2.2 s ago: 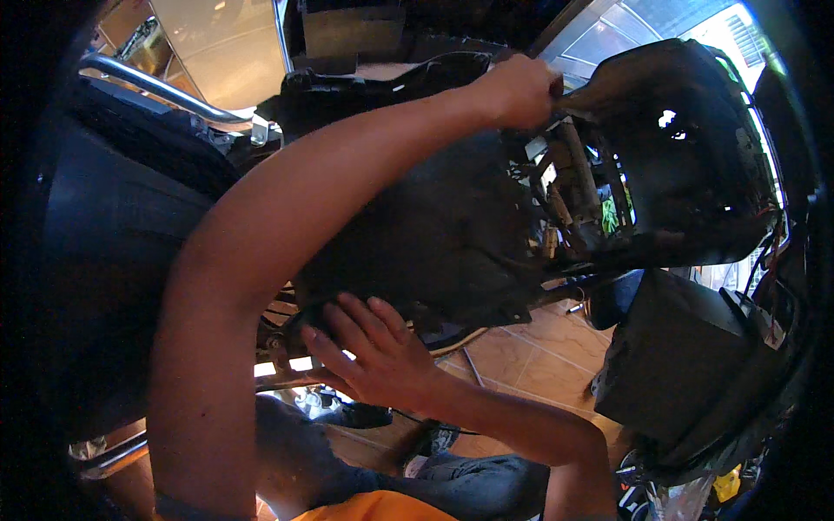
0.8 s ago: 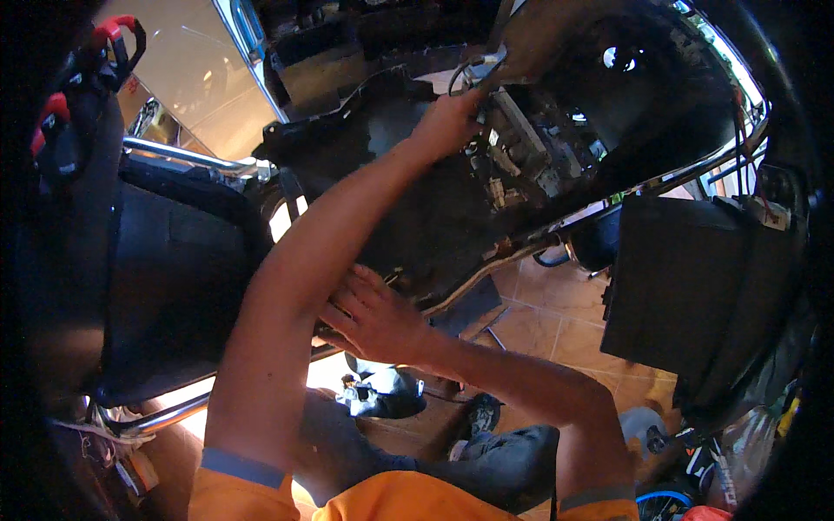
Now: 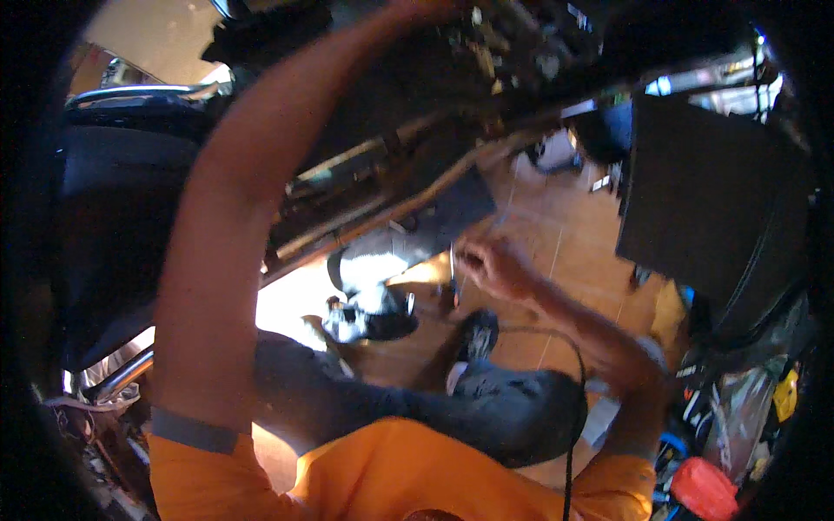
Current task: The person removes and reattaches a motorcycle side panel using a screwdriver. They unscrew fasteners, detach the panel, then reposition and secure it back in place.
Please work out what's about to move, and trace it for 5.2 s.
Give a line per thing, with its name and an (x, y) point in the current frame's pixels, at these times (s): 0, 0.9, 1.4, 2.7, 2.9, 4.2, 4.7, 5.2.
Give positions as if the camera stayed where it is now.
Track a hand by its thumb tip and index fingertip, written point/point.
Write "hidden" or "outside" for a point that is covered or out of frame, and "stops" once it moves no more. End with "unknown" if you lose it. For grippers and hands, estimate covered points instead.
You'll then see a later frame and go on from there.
black plastic motorcycle panel: (371, 85) (386, 107) (382, 100) (382, 95) (377, 100) (369, 89) (373, 27) (335, 31)
screwdriver with dark handle: (455, 280) (526, 298) (676, 232) outside outside outside outside (522, 31)
left hand: (463, 11)/outside (453, 0)/outside (465, 22)/(467, 17) (467, 28)/(465, 24) (471, 24)/(465, 12) (461, 12)/outside outside (495, 312)/(512, 286)
right hand: (460, 266)/(462, 258) (519, 306)/(519, 292) (703, 260)/(706, 241) outside outside outside outside/(543, 8) (512, 63)/(515, 62)

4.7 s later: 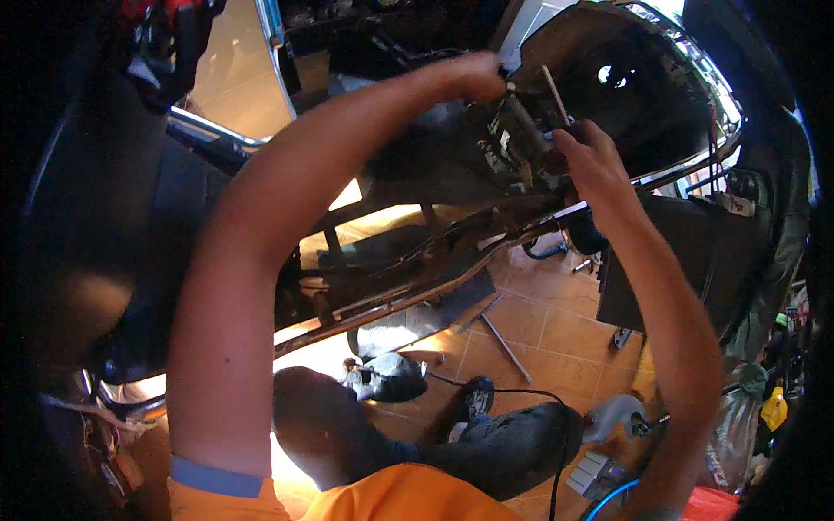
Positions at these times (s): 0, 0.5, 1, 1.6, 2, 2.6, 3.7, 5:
black plastic motorcycle panel: (424, 130) (413, 139) (400, 172) (400, 180) (397, 182) (399, 180) (402, 189) (404, 187)
screwdriver with dark handle: (566, 117) (547, 165) (528, 196) (496, 227) (504, 221) (500, 221) (512, 197) (435, 126)
left hand: (505, 95)/(504, 81) (525, 357)/(535, 341) (474, 327)/(474, 318) (477, 330)/(479, 318) (483, 332)/(486, 318) (513, 358)/(523, 343) (448, 143)/(448, 126) (439, 134)/(436, 120)
right hand: (557, 136)/(559, 140) (537, 188)/(536, 184) (514, 215)/(520, 209) (489, 251)/(494, 226) (497, 248)/(497, 223) (493, 247)/(497, 224) (503, 215)/(501, 220) (457, 128)/(446, 135)

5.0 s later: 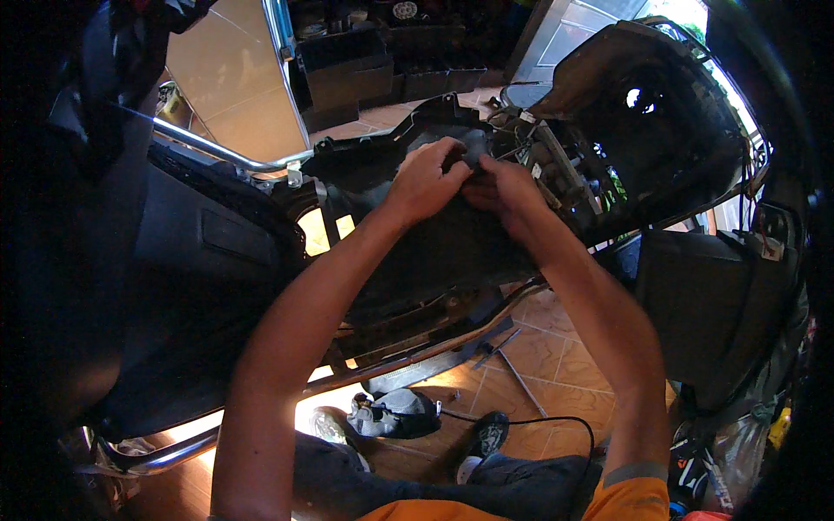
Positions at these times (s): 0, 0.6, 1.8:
screwdriver with dark handle: (459, 155) (487, 149) (488, 153)
left hand: (464, 165)/(460, 148) (467, 165)/(463, 148) (488, 159)/(462, 161)
right hand: (482, 157)/(470, 164) (467, 179)/(471, 188) (448, 242)/(455, 214)

